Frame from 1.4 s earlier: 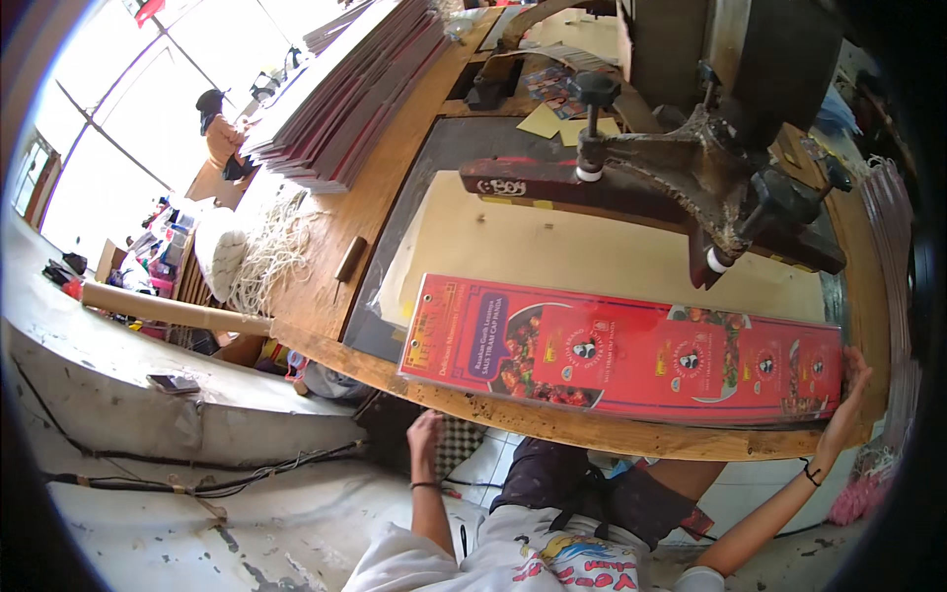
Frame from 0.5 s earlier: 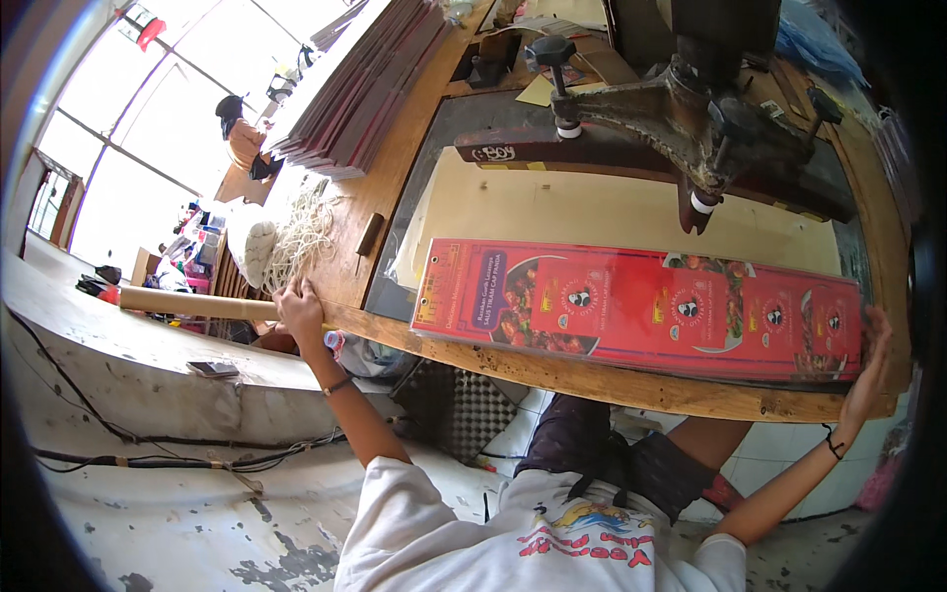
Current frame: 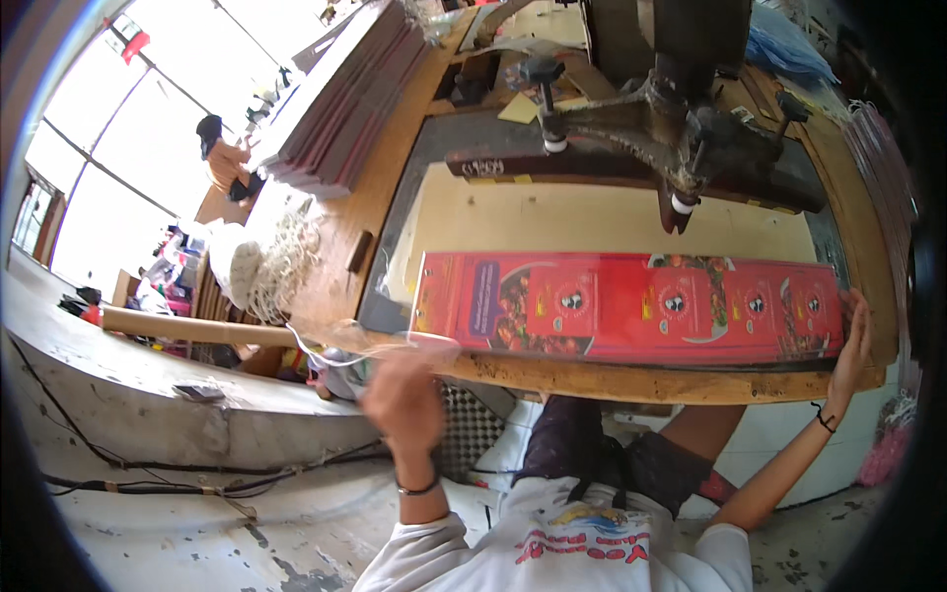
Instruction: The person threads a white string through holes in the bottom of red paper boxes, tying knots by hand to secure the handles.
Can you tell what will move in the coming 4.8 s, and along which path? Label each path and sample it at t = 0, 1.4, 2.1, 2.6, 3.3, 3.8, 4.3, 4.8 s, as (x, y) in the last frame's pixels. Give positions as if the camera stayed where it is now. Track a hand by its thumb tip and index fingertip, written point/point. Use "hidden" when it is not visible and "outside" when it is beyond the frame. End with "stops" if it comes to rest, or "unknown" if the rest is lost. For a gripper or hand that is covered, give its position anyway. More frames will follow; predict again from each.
white string: (337, 360) (562, 441) (557, 447) (517, 306) (454, 208) stops
white string: hidden hidden hidden (642, 345) (600, 229) (531, 227) (421, 214) (478, 292)
left hand: (396, 353)/(395, 343) (572, 469)/(573, 466) (537, 474)/(541, 471) (491, 253)/(500, 236) (421, 198)/(426, 183) (440, 230)/(445, 237) (328, 152)/(329, 156) (427, 173)/(424, 163)
right hand: (864, 310)/(855, 290) (607, 427)/(611, 404) (618, 407)/(610, 399) (583, 281)/(577, 252) (572, 176)/(570, 161) (486, 225)/(488, 219) (485, 269)/(489, 262) (504, 335)/(514, 324)

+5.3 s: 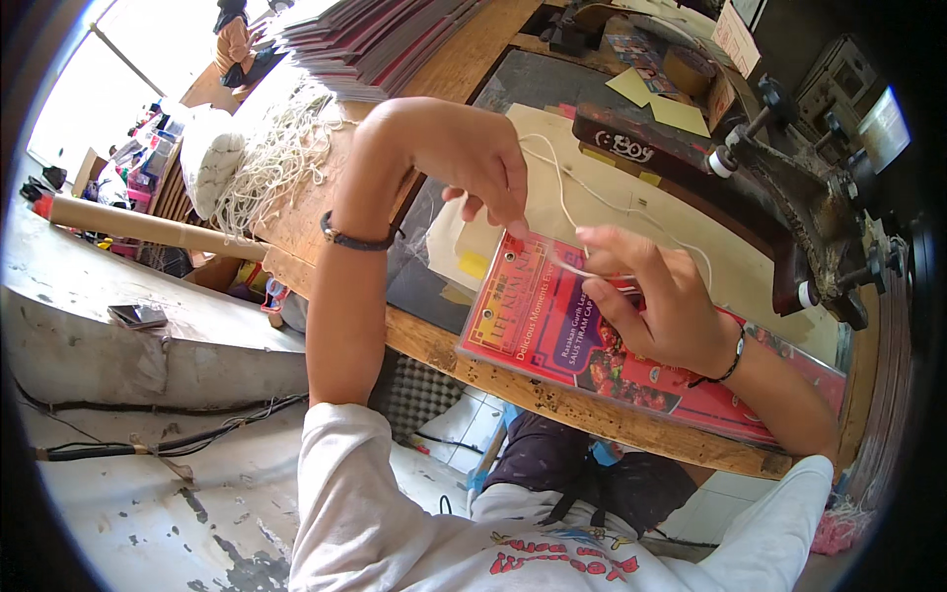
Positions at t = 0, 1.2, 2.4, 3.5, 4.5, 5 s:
white string: (584, 274) (531, 262) (575, 268) (577, 253) (542, 249) (539, 260)
left hand: (521, 229)/(495, 213) (494, 257)/(531, 233) (542, 266)/(543, 266) (504, 242)/(533, 225) (502, 228)/(527, 251) (505, 233)/(534, 257)
right hand: (591, 283)/(587, 242) (562, 273)/(545, 250) (577, 241)/(572, 222) (580, 253)/(585, 249) (558, 268)/(568, 269) (556, 285)/(568, 286)

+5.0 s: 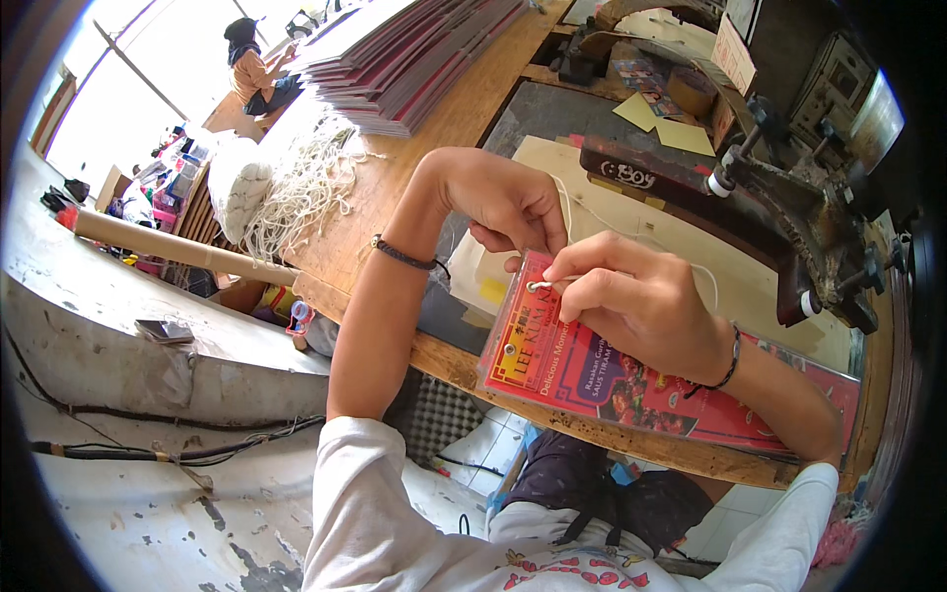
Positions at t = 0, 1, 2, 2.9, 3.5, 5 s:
red printed flat paper box: (684, 373) (685, 370) (697, 365) (707, 365) (688, 358) (692, 353)
white string: (550, 284) (549, 309) (538, 317) (517, 223) (439, 168) (562, 231)
left hand: (521, 260)/(549, 282) (536, 258)/(561, 275) (542, 253)/(560, 266) (479, 173)/(471, 186) (265, 60)/(270, 61) (572, 231)/(566, 230)
right hand: (566, 307)/(576, 308) (559, 313)/(542, 294) (551, 403)/(545, 267) (559, 379)/(573, 229) (568, 335)/(568, 280) (598, 235)/(599, 201)

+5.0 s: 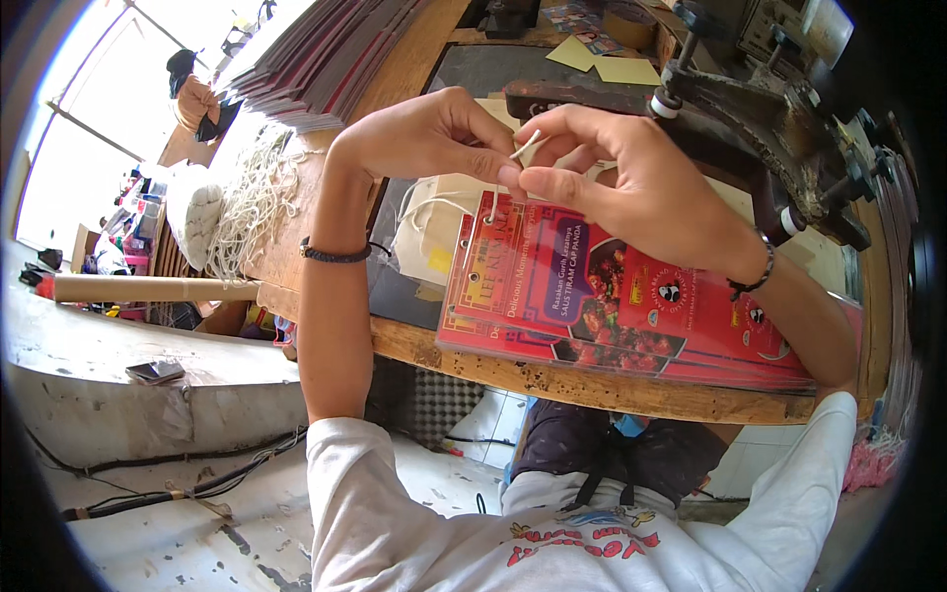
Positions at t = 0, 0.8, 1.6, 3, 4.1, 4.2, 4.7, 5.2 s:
red printed flat paper box: (666, 293) (660, 289) (655, 287) (655, 284) (679, 248) (692, 240) (710, 214) (711, 212)
white string: (500, 185) (525, 203) (504, 250) (482, 148) (516, 174) (518, 163) (485, 124) (455, 105)
left hand: (511, 183)/(508, 185) (478, 227)/(504, 186) (471, 212)/(469, 201) (517, 178)/(499, 188) (526, 151)/(482, 186) (506, 151)/(463, 182) (523, 178)/(526, 164) (502, 143)/(522, 147)
right hand: (533, 181)/(535, 147) (613, 85)/(562, 68) (543, 209)/(515, 183) (516, 240)/(488, 225) (527, 303)/(497, 221) (536, 273)/(496, 198) (584, 200)/(529, 111) (589, 205)/(527, 112)

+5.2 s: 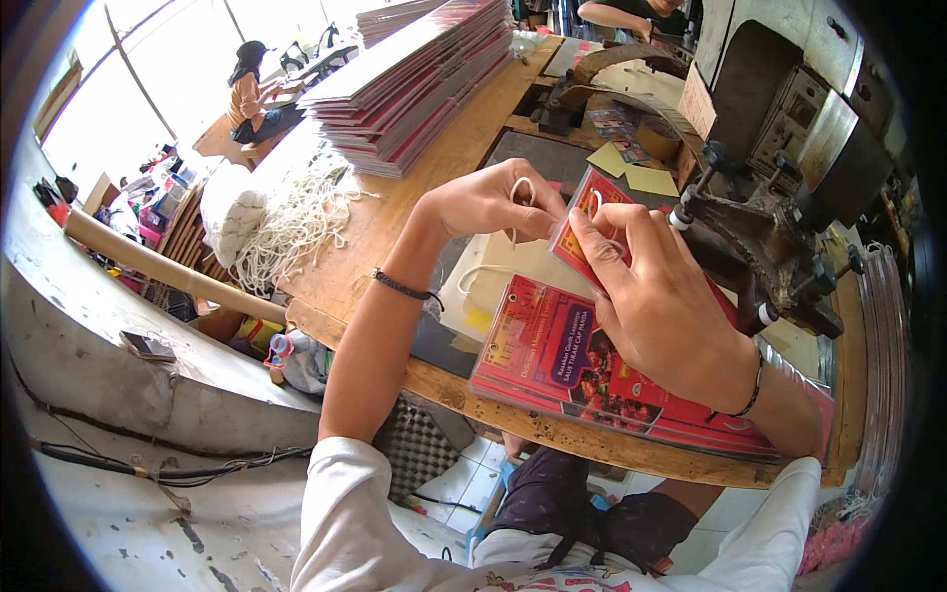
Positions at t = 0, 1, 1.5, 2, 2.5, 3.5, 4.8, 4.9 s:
red printed flat paper box: (703, 303) (690, 308) (675, 348) (677, 365) stops
white string: (524, 192) (475, 188) (521, 298) (519, 323) (557, 310) (553, 310) (537, 282) (537, 283)
left hand: (552, 231)/(564, 237) (497, 181)/(488, 188) (517, 276)/(505, 276) (536, 254)/(543, 245) (550, 221)/(589, 226) (577, 231)/(567, 257) (574, 229)/(571, 238) (575, 228)/(571, 239)
right hand: (612, 291)/(583, 213) (592, 304)/(580, 249) (537, 363)/(554, 334) (546, 311)/(547, 310) (624, 243)/(600, 270) (577, 250)/(579, 216) (592, 242)/(592, 231) (592, 242)/(591, 232)

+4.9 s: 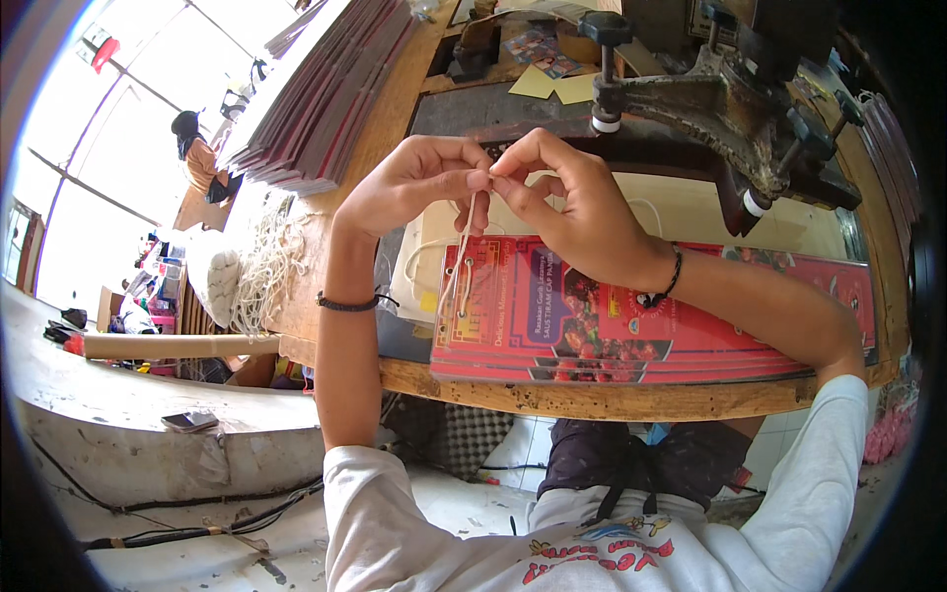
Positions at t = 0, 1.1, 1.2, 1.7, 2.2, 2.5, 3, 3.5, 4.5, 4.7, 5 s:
white string: (462, 252) (462, 254) (464, 252) (463, 252) (461, 250) (462, 248) (448, 250) (447, 265) stops
left hand: (483, 177)/(489, 189) (480, 178)/(479, 195) (479, 178)/(477, 196) (477, 177)/(477, 195) (476, 177)/(478, 198) (479, 183)/(477, 210) (475, 187)/(467, 214) (466, 180)/(486, 210) (466, 202)/(470, 226) (475, 198)/(478, 221) (470, 196)/(480, 215)
right hand: (502, 187)/(501, 175) (502, 184)/(496, 157) (500, 185)/(495, 156) (499, 183)/(488, 159) (498, 183)/(487, 165) (495, 184)/(486, 167) (496, 188)/(489, 176) (496, 188)/(505, 179) (495, 205)/(490, 193) (496, 202)/(493, 191) (497, 192)/(497, 183)

